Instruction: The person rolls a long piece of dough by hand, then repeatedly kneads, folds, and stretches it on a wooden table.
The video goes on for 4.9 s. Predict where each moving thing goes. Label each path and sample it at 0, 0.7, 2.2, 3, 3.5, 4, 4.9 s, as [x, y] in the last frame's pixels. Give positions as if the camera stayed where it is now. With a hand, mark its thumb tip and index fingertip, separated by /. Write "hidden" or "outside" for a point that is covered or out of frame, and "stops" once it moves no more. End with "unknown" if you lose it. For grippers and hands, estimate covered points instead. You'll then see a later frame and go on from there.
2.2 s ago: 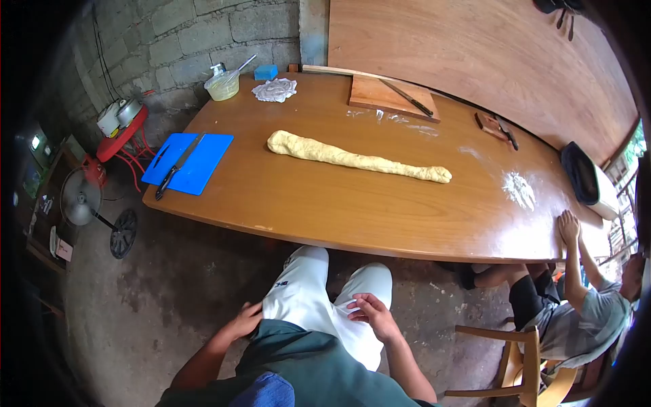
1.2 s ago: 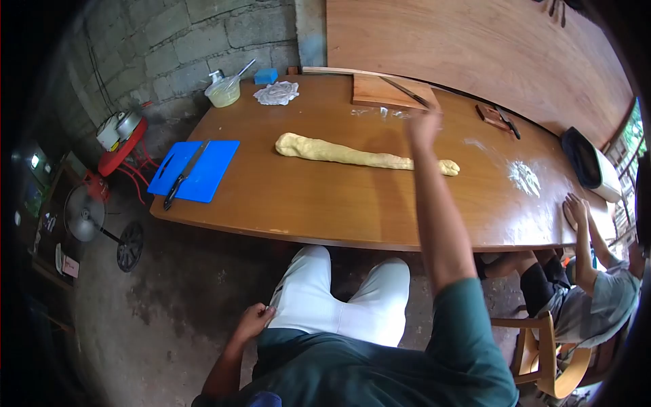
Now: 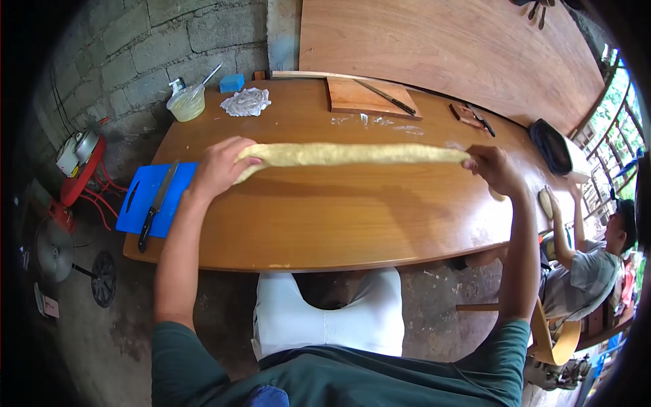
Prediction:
pale yellow dough: [354, 154] [325, 167] [321, 197] [321, 197] [310, 198] [301, 195] [314, 190]
left hand: [262, 164]/[256, 150] [303, 160]/[297, 146] [298, 136]/[298, 110] [281, 145]/[277, 120] [260, 146]/[260, 129] [246, 125]/[249, 111] [267, 167]/[252, 180]
right hand: [457, 170]/[459, 165] [316, 162]/[332, 150] [322, 153]/[336, 134] [307, 145]/[322, 131] [274, 153]/[286, 133] [264, 131]/[271, 118] [328, 182]/[340, 175]

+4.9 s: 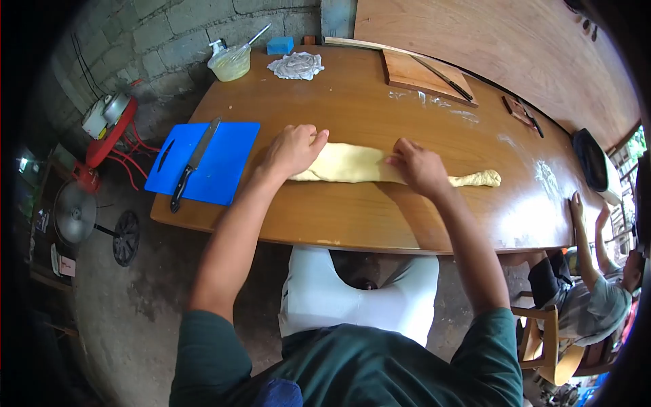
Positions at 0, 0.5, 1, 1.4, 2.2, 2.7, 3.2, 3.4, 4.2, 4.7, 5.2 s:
pale yellow dough: [370, 165] [384, 187] [372, 185] [368, 184] [370, 185] [374, 182] [379, 182] [380, 180] [372, 176] [370, 179] [368, 179]
left hand: [326, 134]/[307, 146] [345, 134]/[326, 155] [316, 125]/[310, 152] [313, 117]/[308, 139] [317, 145]/[294, 162] [331, 159]/[316, 166] [338, 141]/[324, 150] [335, 161]/[322, 169] [337, 179]/[322, 187] [336, 162]/[322, 173] [339, 166]/[324, 175]
right hand: [391, 159]/[403, 153] [358, 158]/[370, 163] [369, 112]/[373, 135] [355, 115]/[352, 142] [349, 142]/[366, 155] [348, 169]/[367, 181] [351, 143]/[365, 152] [349, 168]/[364, 176] [346, 195]/[360, 203] [345, 176]/[361, 186] [350, 188]/[361, 193]

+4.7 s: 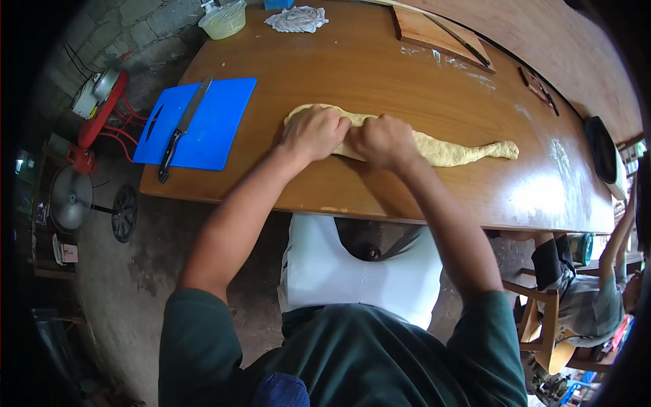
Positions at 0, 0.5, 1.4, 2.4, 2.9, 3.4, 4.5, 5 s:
pale yellow dough: [382, 138] [381, 138] [395, 147] [433, 54] [478, 117] [412, 141] [416, 126] [464, 118]
left hand: [345, 118]/[327, 131] [348, 123]/[330, 133] [367, 43]/[346, 72] [410, 166]/[393, 90] [415, 100]/[431, 74] [345, 137]/[351, 127] [407, 147]/[400, 106] [444, 136]/[441, 86]
right hand: [355, 135]/[372, 146] [360, 148]/[372, 155] [376, 82]/[373, 100] [461, 42]/[466, 39] [554, 112]/[547, 93] [500, 136]/[495, 127] [445, 142]/[466, 117] [495, 107]/[467, 96]

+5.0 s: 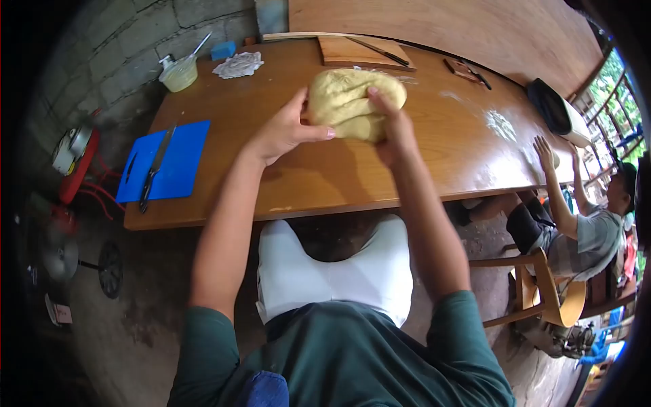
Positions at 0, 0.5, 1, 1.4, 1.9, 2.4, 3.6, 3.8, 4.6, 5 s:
pale yellow dough: [353, 104] [337, 118] [323, 130] [337, 145] [330, 138] stops
left hand: [330, 117]/[328, 87] outside [330, 156]/[324, 141] [326, 115]/[316, 124] [317, 99]/[308, 111] [316, 122]/[308, 134] [318, 66]/[317, 78] [319, 77]/[317, 90] [300, 89]/[293, 103] [291, 89]/[283, 105]
right hand: [373, 86]/[357, 89] outside [339, 145]/[338, 128] [331, 118]/[343, 126] [325, 121]/[333, 129] [330, 74]/[334, 90] [346, 69]/[346, 84] [344, 49]/[348, 65] [335, 75]/[340, 94] [332, 105]/[338, 123]

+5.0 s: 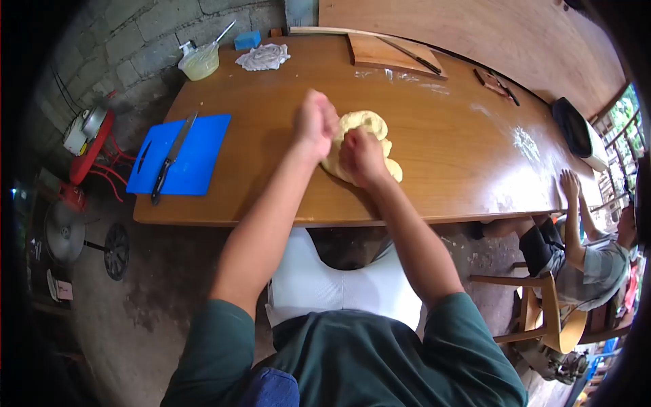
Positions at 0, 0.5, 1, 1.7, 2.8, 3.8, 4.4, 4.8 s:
pale yellow dough: [360, 149] [367, 151] [368, 150] [367, 152] [363, 142] [348, 151] [358, 146] [341, 155]
left hand: [323, 93]/[315, 110] [358, 120]/[352, 135] [350, 118]/[340, 134] [343, 104]/[334, 117] [352, 63]/[337, 85] [331, 124]/[320, 127] [348, 116]/[348, 110] [308, 155]/[294, 131]
right hand: [368, 115]/[372, 136] [396, 113]/[403, 135] [404, 115]/[409, 140] [390, 127]/[399, 154] [416, 40]/[413, 66] [370, 88]/[370, 111] [380, 156]/[392, 178] [476, 52]/[450, 87]

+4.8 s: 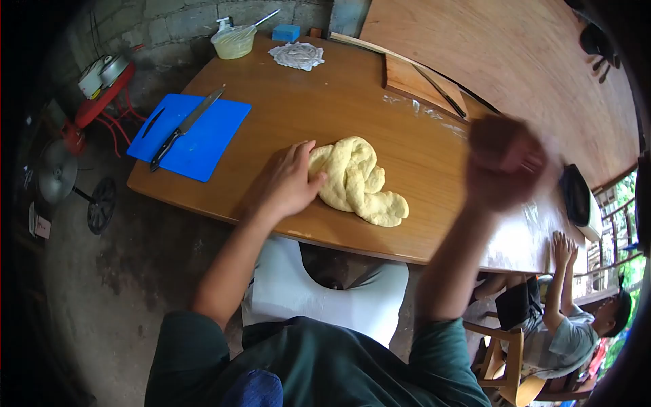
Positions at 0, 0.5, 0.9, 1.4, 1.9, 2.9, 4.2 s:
pale yellow dough: [355, 181] [344, 177] [336, 176] [355, 182] [409, 111] [356, 170] [404, 182]
left hand: [322, 173]/[314, 144] [339, 211]/[338, 168] [335, 208]/[334, 167] [340, 178]/[322, 166] [355, 85]/[366, 49] [352, 132]/[345, 113] [335, 146]/[309, 131]
right hand: [523, 127]/[488, 154] [377, 110]/[376, 126] [362, 102]/[364, 123] [357, 163]/[373, 151] [496, 125]/[492, 112] [353, 170]/[370, 153] [472, 201]/[492, 191]

